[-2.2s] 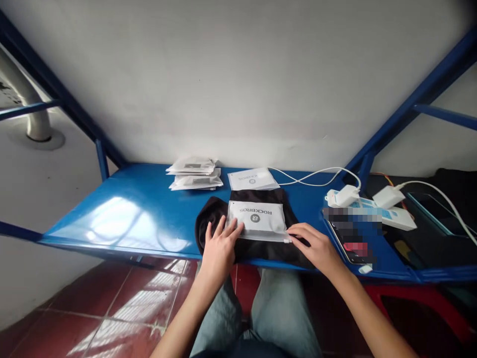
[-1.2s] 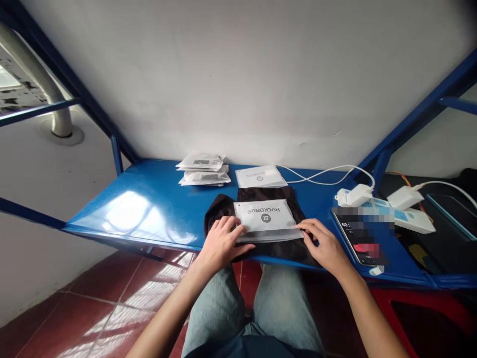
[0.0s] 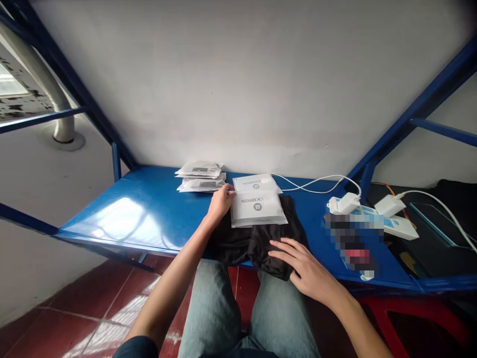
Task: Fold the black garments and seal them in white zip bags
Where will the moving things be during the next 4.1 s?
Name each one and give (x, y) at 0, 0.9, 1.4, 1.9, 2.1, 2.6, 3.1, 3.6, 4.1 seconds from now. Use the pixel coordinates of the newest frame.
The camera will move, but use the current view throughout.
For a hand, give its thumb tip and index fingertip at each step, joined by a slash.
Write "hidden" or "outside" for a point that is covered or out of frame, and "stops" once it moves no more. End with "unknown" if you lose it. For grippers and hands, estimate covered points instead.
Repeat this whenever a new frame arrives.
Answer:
white zip bag: (257, 208) (251, 180) stops
black garment: (270, 249) (272, 250) (271, 244) (277, 235) (279, 236) (281, 237) (267, 233) (254, 235) (258, 235)
left hand: (235, 195)/(235, 191) (248, 191)/(248, 183) (273, 238)/(266, 221) (291, 243)/(293, 218) (299, 239)/(294, 220) (290, 225)/(296, 211) (244, 233)/(242, 212) (201, 215)/(203, 202) (231, 256)/(229, 251)
right hand: (298, 268)/(269, 255) (260, 188)/(256, 179) (283, 218)/(279, 210) (297, 222)/(291, 209) (304, 219)/(298, 210) (299, 226)/(296, 215) (296, 228)/(293, 218) (297, 227)/(300, 214) (307, 273)/(303, 263)

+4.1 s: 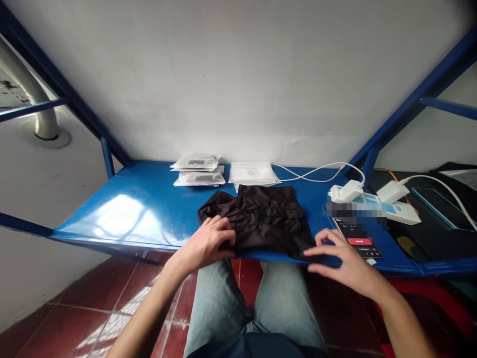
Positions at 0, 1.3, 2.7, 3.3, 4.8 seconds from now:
white zip bag: (196, 162) (196, 162) (193, 161) (194, 159) (271, 215)
black garment: (259, 227) (255, 224) (253, 234) stops
left hand: (233, 248)/(230, 243) (244, 224)/(241, 206) (172, 156)/(173, 165) (180, 155)/(178, 157) (250, 230)/(253, 231)
right hand: (310, 262)/(305, 253) (262, 229)/(263, 211) (200, 164)/(200, 158) (203, 165)/(192, 162) (307, 230)/(307, 237)

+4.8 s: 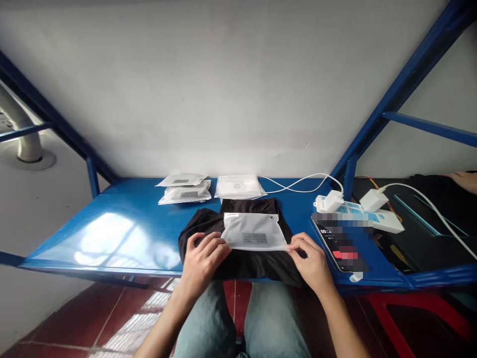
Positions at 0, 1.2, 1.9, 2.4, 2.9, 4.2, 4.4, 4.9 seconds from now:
white zip bag: (254, 232) (246, 231) (234, 176) (238, 185) stops
black garment: hidden hidden (258, 271) (257, 267) (265, 232) (238, 237) (236, 235) (242, 248)
left hand: (231, 250)/(235, 250) (220, 224)/(219, 213) (220, 173)/(224, 170) (250, 239)/(241, 234) (258, 212)/(258, 203) (198, 223)/(188, 212) (193, 226)/(185, 211) (213, 263)/(212, 255)
right hand: (291, 245)/(291, 254) (259, 256)/(238, 246) (243, 179)/(241, 168) (258, 202)/(257, 193) (284, 226)/(292, 204) (276, 229)/(275, 222) (276, 223)/(278, 219) (297, 264)/(291, 255)

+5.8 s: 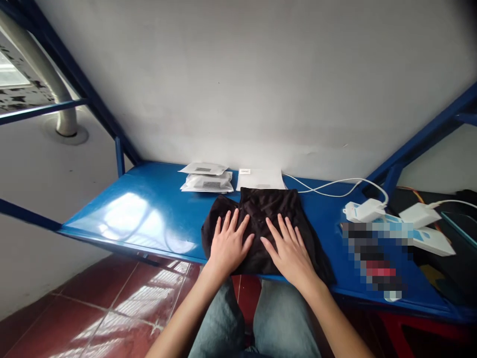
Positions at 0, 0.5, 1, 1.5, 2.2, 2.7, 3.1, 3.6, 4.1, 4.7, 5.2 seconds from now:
white zip bag: (203, 169) (203, 169) (203, 169) (203, 169) (203, 169) (205, 164) (268, 227) (269, 221) (271, 225) (272, 225) (261, 217)
black garment: (259, 234) (250, 239) stops
left hand: (251, 235)/(250, 216) (251, 241)/(247, 218) (250, 242)/(246, 219) (251, 243)/(245, 220) (193, 191)/(199, 185) (187, 163)/(192, 159) (248, 229)/(251, 220) (295, 246)/(295, 244) (259, 247)/(257, 242) (255, 221)/(246, 209) (235, 207)/(234, 200)

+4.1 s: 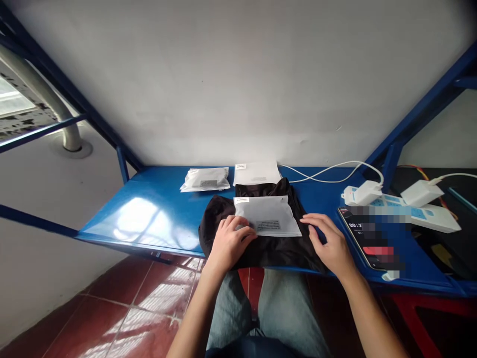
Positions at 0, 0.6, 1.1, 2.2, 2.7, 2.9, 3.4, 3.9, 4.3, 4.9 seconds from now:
white zip bag: (267, 216) (268, 216) (258, 209) (258, 175) stops
black garment: hidden hidden (262, 254) (263, 244) (275, 230) (274, 226) (252, 225) (252, 222) (256, 230) (260, 234)
left hand: (254, 237)/(253, 233) (248, 212)/(239, 202) (230, 201)/(229, 194) (263, 236)/(255, 230) (290, 221)/(282, 214) (292, 220)/(287, 221) (236, 221)/(226, 207) (210, 219)/(207, 202) (225, 226)/(229, 228) (222, 250)/(227, 252)
right hand: (311, 230)/(301, 225) (266, 230)/(258, 212) (290, 261)/(267, 256) (291, 210)/(285, 201) (322, 229)/(318, 219) (325, 232)/(319, 223) (278, 235)/(278, 221) (294, 220)/(290, 207) (304, 246)/(301, 247) (317, 263)/(307, 254)

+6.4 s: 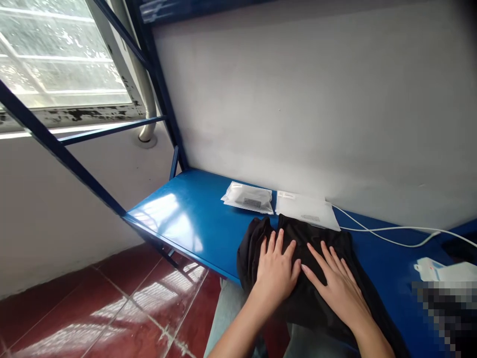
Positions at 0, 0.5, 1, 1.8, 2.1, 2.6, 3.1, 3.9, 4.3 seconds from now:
white zip bag: (248, 197) (248, 197) (248, 197) (252, 198) (253, 195) (305, 245) (299, 242) (315, 246) (319, 248)
left hand: (301, 261)/(296, 240) (301, 261)/(296, 240) (301, 261)/(297, 240) (238, 200)/(239, 192) (239, 197)/(240, 191) (287, 248)/(289, 232) (352, 286)/(348, 281) (299, 258)/(294, 260) (309, 257)/(306, 256)
right hand: (305, 269)/(308, 245) (310, 266)/(309, 244) (311, 266)/(308, 245) (290, 206)/(294, 196) (259, 192)/(266, 184) (351, 263)/(349, 243) (364, 290)/(351, 283) (383, 288)/(369, 285) (378, 306)/(362, 295)

